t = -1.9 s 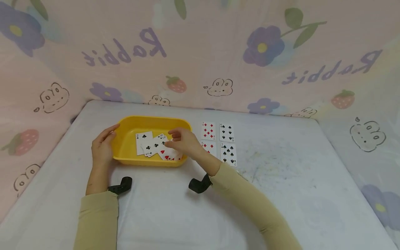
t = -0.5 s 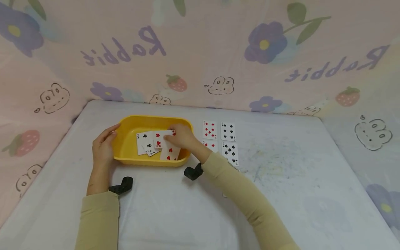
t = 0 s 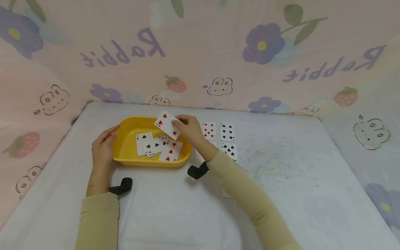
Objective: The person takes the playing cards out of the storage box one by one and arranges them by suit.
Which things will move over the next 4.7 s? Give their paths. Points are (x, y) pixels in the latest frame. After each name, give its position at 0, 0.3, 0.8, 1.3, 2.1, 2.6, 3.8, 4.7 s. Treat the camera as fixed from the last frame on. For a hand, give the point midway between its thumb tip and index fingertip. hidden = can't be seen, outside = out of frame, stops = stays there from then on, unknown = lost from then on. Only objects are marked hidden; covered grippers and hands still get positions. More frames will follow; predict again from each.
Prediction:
four of hearts card: (169, 125) (188, 120) (222, 121) (240, 130) (244, 134) stops
three of hearts card: (171, 151) (171, 151) (171, 151) (171, 151) (171, 151) (171, 151) (165, 153) (168, 138)
right hand: (174, 120) (195, 118) (228, 120) (248, 129) (252, 132) (207, 125) (167, 147) (166, 126)

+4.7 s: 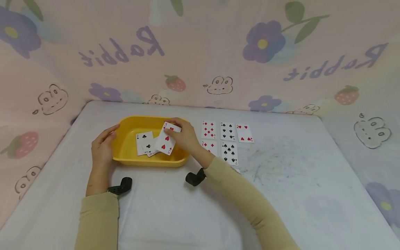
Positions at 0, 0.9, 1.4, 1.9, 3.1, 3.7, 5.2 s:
three of hearts card: (168, 138) (227, 132) (250, 150) (251, 155) stops
three of clubs card: (151, 146) (151, 146) (151, 146) (151, 146) (151, 146) (151, 146) (166, 129)
right hand: (166, 126) (228, 123) (250, 144) (254, 152) (192, 125) (156, 131) (169, 123)

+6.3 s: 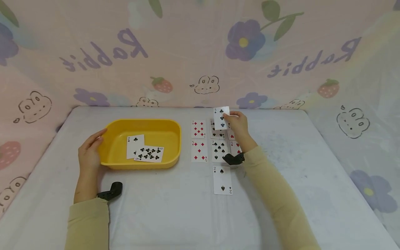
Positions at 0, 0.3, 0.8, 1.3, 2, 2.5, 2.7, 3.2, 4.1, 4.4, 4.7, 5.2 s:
three of clubs card: (221, 118) (237, 121) (250, 128) (252, 131) stops
ten of clubs card: (149, 154) (149, 154) (149, 154) (149, 154) (149, 154) (149, 154) (149, 154) (149, 154) (147, 156) (147, 156) (150, 144) (167, 130)
right hand: (228, 113) (244, 117) (257, 124) (259, 127) (220, 110) (186, 111) (170, 117) (146, 137) (148, 156) (147, 152) (151, 137) (171, 121)

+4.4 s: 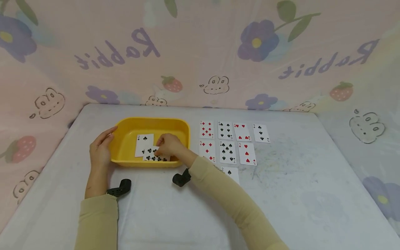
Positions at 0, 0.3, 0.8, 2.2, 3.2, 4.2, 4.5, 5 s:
ten of clubs card: (156, 154) (159, 143) (176, 129) (251, 146) (267, 155) stops
right hand: (156, 150) (160, 136) (181, 121) (258, 138) (273, 149) (204, 124) (181, 122) (149, 131)

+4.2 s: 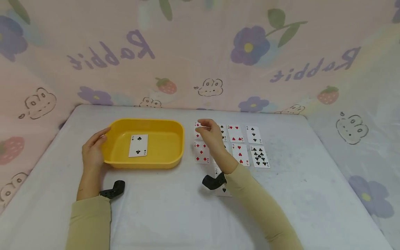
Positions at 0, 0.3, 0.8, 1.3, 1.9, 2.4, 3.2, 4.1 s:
two of clubs card: (138, 145) (138, 145) (138, 145) (138, 145) (137, 145) (150, 129) (215, 134) (255, 170)
right hand: (198, 125) (175, 123) (143, 132) (141, 139) (143, 136) (157, 119) (221, 124) (260, 159)

